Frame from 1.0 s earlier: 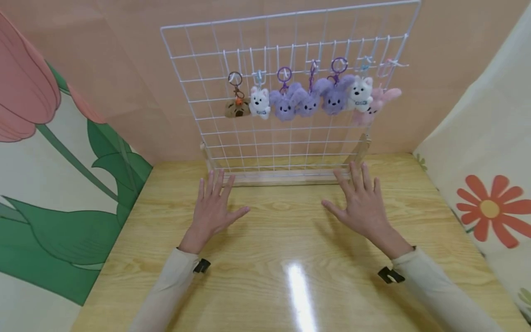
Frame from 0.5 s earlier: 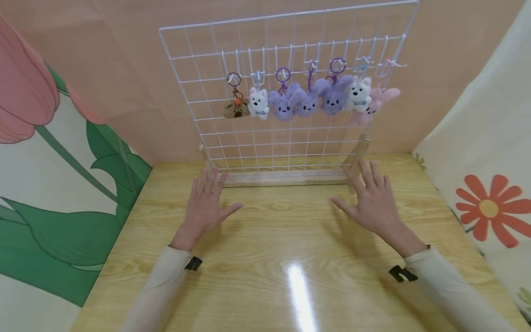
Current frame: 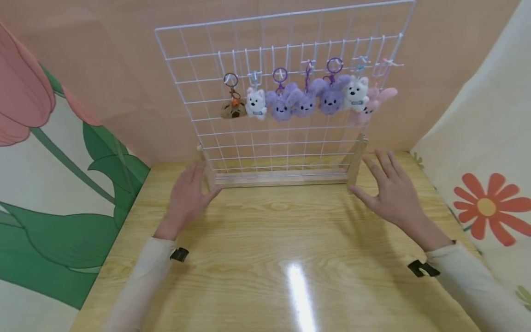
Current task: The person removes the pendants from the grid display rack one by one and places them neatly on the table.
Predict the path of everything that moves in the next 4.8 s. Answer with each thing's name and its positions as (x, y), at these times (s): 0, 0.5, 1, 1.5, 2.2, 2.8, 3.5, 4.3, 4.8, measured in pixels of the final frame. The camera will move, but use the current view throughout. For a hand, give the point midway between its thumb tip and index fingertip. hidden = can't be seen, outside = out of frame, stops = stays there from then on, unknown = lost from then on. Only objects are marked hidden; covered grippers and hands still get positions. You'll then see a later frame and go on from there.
pink bunny keychain: (370, 105) (370, 105) (370, 105) (370, 105) (371, 105) (371, 104) (373, 104) (387, 112) (389, 131)
left hand: (222, 174) (211, 155) (211, 144) (214, 146) stops
right hand: (368, 174) (387, 148) (410, 117) (417, 91) (398, 68) (396, 65) (403, 63) (419, 64) (417, 86)

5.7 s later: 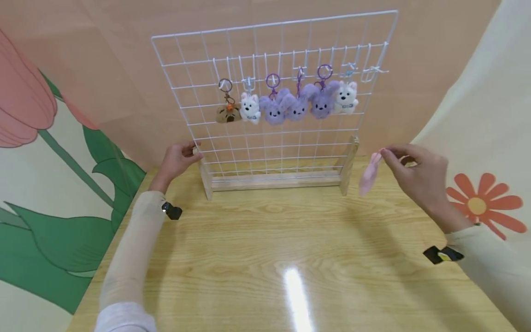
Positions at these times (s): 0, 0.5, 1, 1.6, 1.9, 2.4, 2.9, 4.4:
pink bunny keychain: (369, 173) (371, 195) (371, 217) (364, 221) (358, 221) (351, 221) (347, 222) (346, 221)
right hand: (396, 150) (396, 175) (395, 199) (383, 204) (373, 200) (360, 197) (352, 200) (361, 165)

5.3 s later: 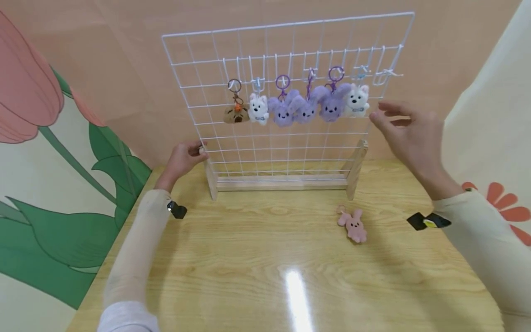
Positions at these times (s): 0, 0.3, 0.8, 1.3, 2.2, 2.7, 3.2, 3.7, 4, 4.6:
white dog keychain: (358, 101) (358, 101) (358, 101) (354, 100) (354, 101) (356, 101) (358, 104) (354, 133) (350, 149) (344, 177)
right hand: (385, 109) (382, 95) (374, 84) (368, 81) (369, 79) (374, 79) (377, 83) (373, 113) (370, 133) (361, 165)

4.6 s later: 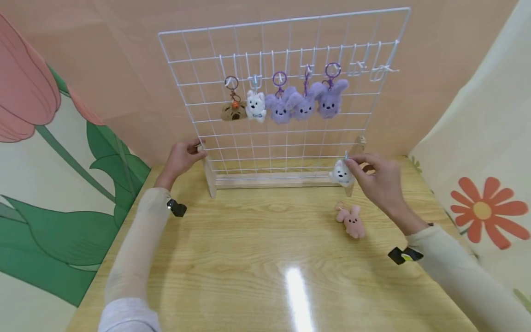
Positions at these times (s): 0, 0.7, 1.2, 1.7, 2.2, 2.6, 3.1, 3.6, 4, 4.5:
white dog keychain: (341, 173) (335, 200) (334, 220) (331, 230) (329, 227) stops
right hand: (358, 161) (351, 192) (347, 211) (344, 221) (340, 216) (336, 214) (335, 213) (343, 198) (350, 169) (360, 130)

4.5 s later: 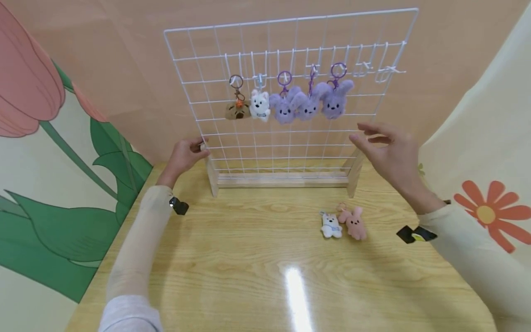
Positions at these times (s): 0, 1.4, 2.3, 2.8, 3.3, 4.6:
purple bunny keychain: (334, 101) (332, 102) (333, 103) (338, 105) (342, 108) (326, 153)
right hand: (365, 131) (350, 78) (351, 76) (357, 76) (365, 77) (346, 133)

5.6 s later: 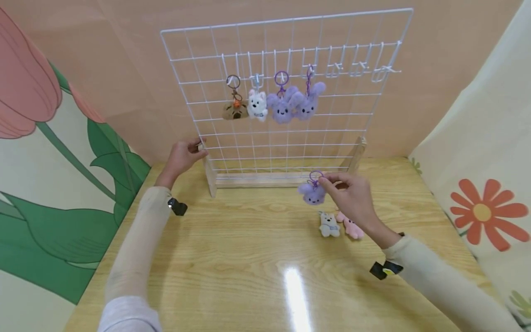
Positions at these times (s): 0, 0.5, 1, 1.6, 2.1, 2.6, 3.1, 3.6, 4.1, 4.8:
purple bunny keychain: (313, 193) (308, 211) (307, 226) (308, 233) (307, 230) (305, 228) stops
right hand: (330, 180) (325, 200) (324, 217) (324, 222) (321, 214) (320, 211) (319, 212) (318, 213) (320, 206) (331, 163)

